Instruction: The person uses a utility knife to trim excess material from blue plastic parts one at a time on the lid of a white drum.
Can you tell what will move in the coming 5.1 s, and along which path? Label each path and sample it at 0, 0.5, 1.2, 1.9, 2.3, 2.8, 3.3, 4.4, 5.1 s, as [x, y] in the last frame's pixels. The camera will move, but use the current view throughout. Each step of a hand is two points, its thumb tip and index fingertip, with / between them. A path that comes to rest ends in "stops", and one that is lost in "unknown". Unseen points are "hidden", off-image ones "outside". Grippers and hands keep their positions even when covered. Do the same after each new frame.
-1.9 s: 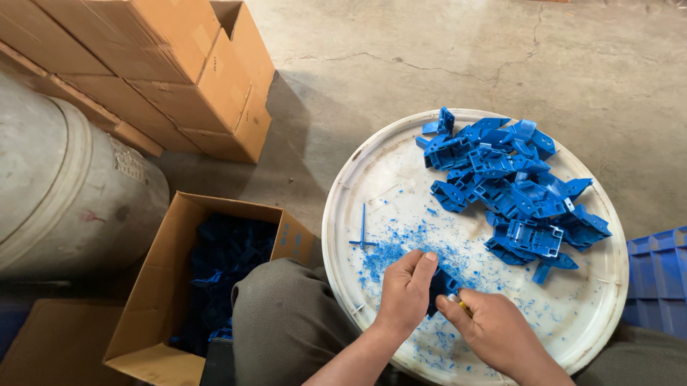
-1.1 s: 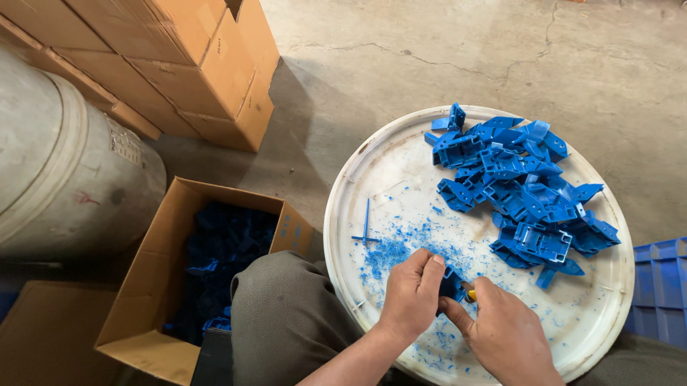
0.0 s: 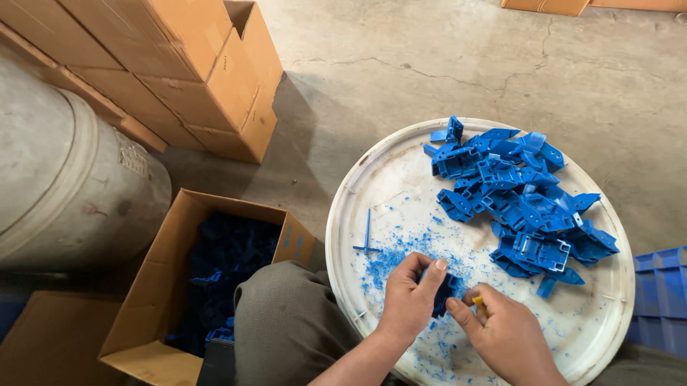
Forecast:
yellow utility knife: [479, 303] [474, 306] [472, 310] [474, 296] [475, 298] [473, 298] [475, 300] [471, 302] [465, 312]
left hand: [440, 263]/[439, 278] [435, 283]/[441, 281] [437, 276]/[440, 275] [446, 261]/[451, 276] stops
right hand: [447, 304]/[469, 308] [439, 305]/[471, 312] [446, 304]/[471, 316] [432, 315]/[468, 296] stops

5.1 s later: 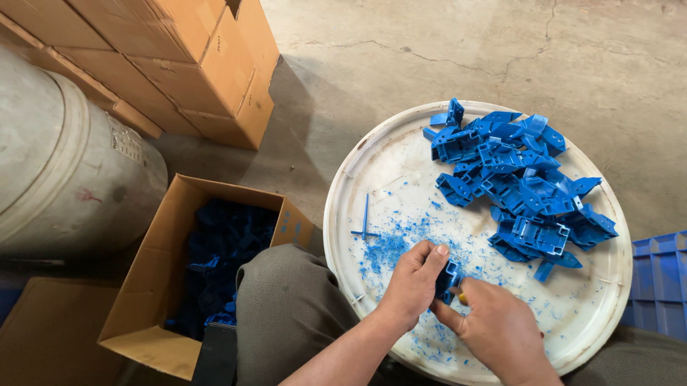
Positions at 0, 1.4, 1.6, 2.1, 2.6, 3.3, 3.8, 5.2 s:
blue plastic part: [448, 281] [446, 282] [446, 282] [444, 281] [444, 283] [440, 280] [434, 275] [438, 266]
yellow utility knife: [463, 298] [463, 290] [463, 291] [462, 292] [462, 289] [456, 298] [455, 311] [462, 301]
left hand: [443, 247]/[445, 268] [443, 247]/[443, 267] [442, 248]/[443, 268] [440, 246]/[441, 267] [443, 248]/[441, 268] [436, 243]/[437, 264] [425, 240]/[428, 258] [414, 237]/[421, 243]
right hand: [429, 306]/[458, 295] [425, 307]/[463, 292] [425, 306]/[464, 292] [429, 305]/[461, 292] [423, 317]/[460, 287] [422, 311]/[457, 298] [424, 308]/[453, 322] [439, 294]/[460, 308]

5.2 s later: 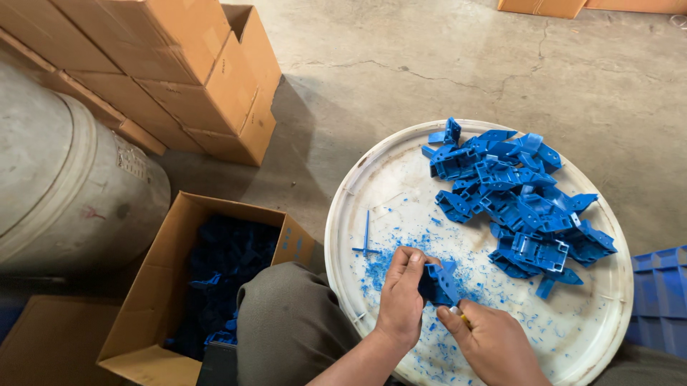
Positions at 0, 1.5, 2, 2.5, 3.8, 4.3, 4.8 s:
blue plastic part: [439, 284] [438, 289] [439, 290] [439, 291] [443, 302] [445, 303] [466, 312]
yellow utility knife: [465, 320] [474, 316] [469, 301] [469, 302] [484, 315] [480, 318] [496, 326]
left hand: [415, 255]/[422, 261] [431, 251]/[432, 265] [429, 251]/[430, 267] [431, 251]/[431, 269] [446, 266]/[436, 286] [451, 263]/[442, 283] [467, 286]/[457, 294]
right hand: [441, 312]/[462, 327] [455, 318]/[466, 312] [434, 313]/[461, 298] [438, 315]/[461, 301] [433, 332]/[467, 323] [446, 332]/[466, 316] [469, 328]/[485, 303]

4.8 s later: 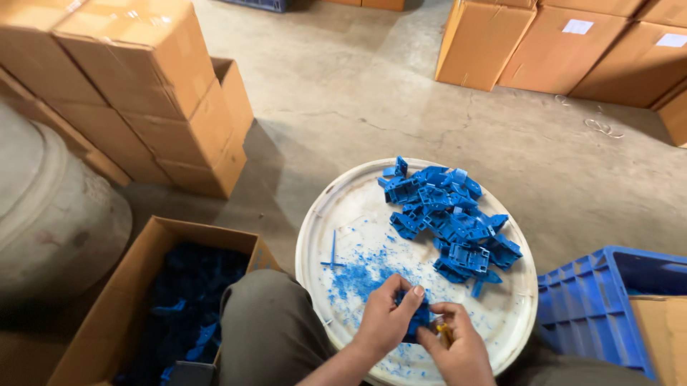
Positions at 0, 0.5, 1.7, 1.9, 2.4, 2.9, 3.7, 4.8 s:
blue plastic part: [419, 318] [425, 312] [427, 282] [424, 278] [422, 280] [422, 278] [430, 271] [419, 285]
yellow utility knife: [443, 333] [444, 339] [412, 332] [408, 336] [421, 321] [430, 320] [433, 313] [417, 326]
left hand: [419, 291]/[411, 300] [411, 290]/[423, 300] [420, 261]/[420, 261] [416, 258]/[416, 260] [414, 259]/[414, 262] [415, 258]/[413, 260] [428, 261]/[426, 245] [419, 269]/[416, 267]
right hand: [421, 336]/[435, 314] [428, 327]/[428, 314] [416, 349]/[406, 338] [414, 356]/[402, 346] [428, 338]/[424, 307] [434, 338]/[434, 314] [438, 334]/[436, 316] [428, 342]/[425, 327]

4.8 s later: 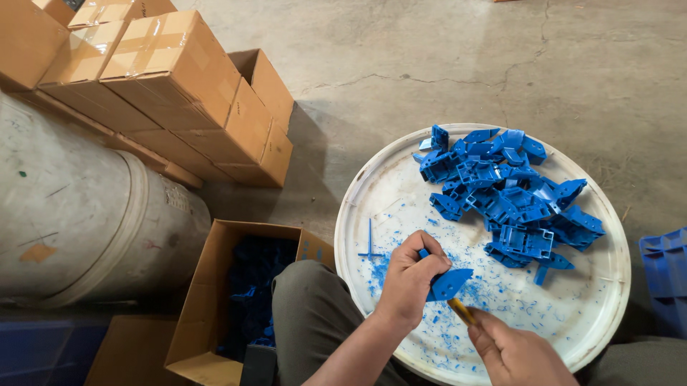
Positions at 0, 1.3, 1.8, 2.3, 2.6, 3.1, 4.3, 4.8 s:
blue plastic part: [445, 281] hidden [447, 301] [421, 279] [418, 283] [426, 298] stops
yellow utility knife: [463, 312] [488, 304] [479, 287] [491, 268] [476, 311] [458, 319] [460, 315] [462, 315]
left hand: [444, 262]/[440, 261] [434, 263]/[433, 262] [426, 279]/[433, 277] [425, 307]/[436, 267] [432, 319]/[432, 274] [430, 330]/[443, 293] [444, 325]/[442, 289] [443, 325]/[439, 288]
right hand: [474, 331]/[474, 311] [486, 323]/[481, 306] [466, 307]/[467, 306] [484, 291]/[481, 278] [481, 319]/[476, 298] [461, 329]/[467, 311] [463, 325]/[470, 304] [465, 328]/[471, 306]

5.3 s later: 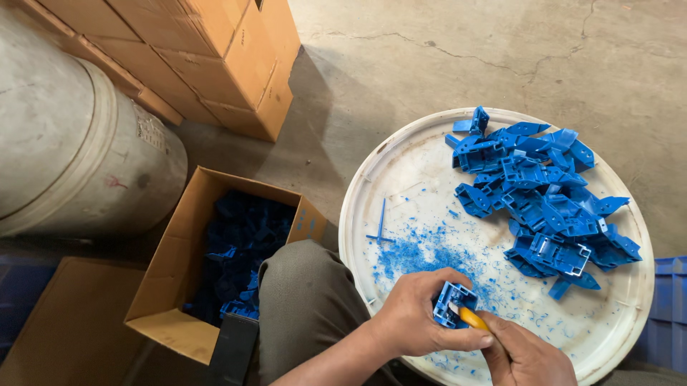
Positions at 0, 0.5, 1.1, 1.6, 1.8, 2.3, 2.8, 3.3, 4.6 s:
left hand: [486, 346]/[468, 292] [494, 332]/[464, 288] [482, 352]/[475, 301] [477, 350]/[473, 300] [477, 350]/[473, 301] [484, 344]/[471, 298] [471, 337]/[471, 297] [474, 338]/[472, 299] [472, 328]/[467, 288]

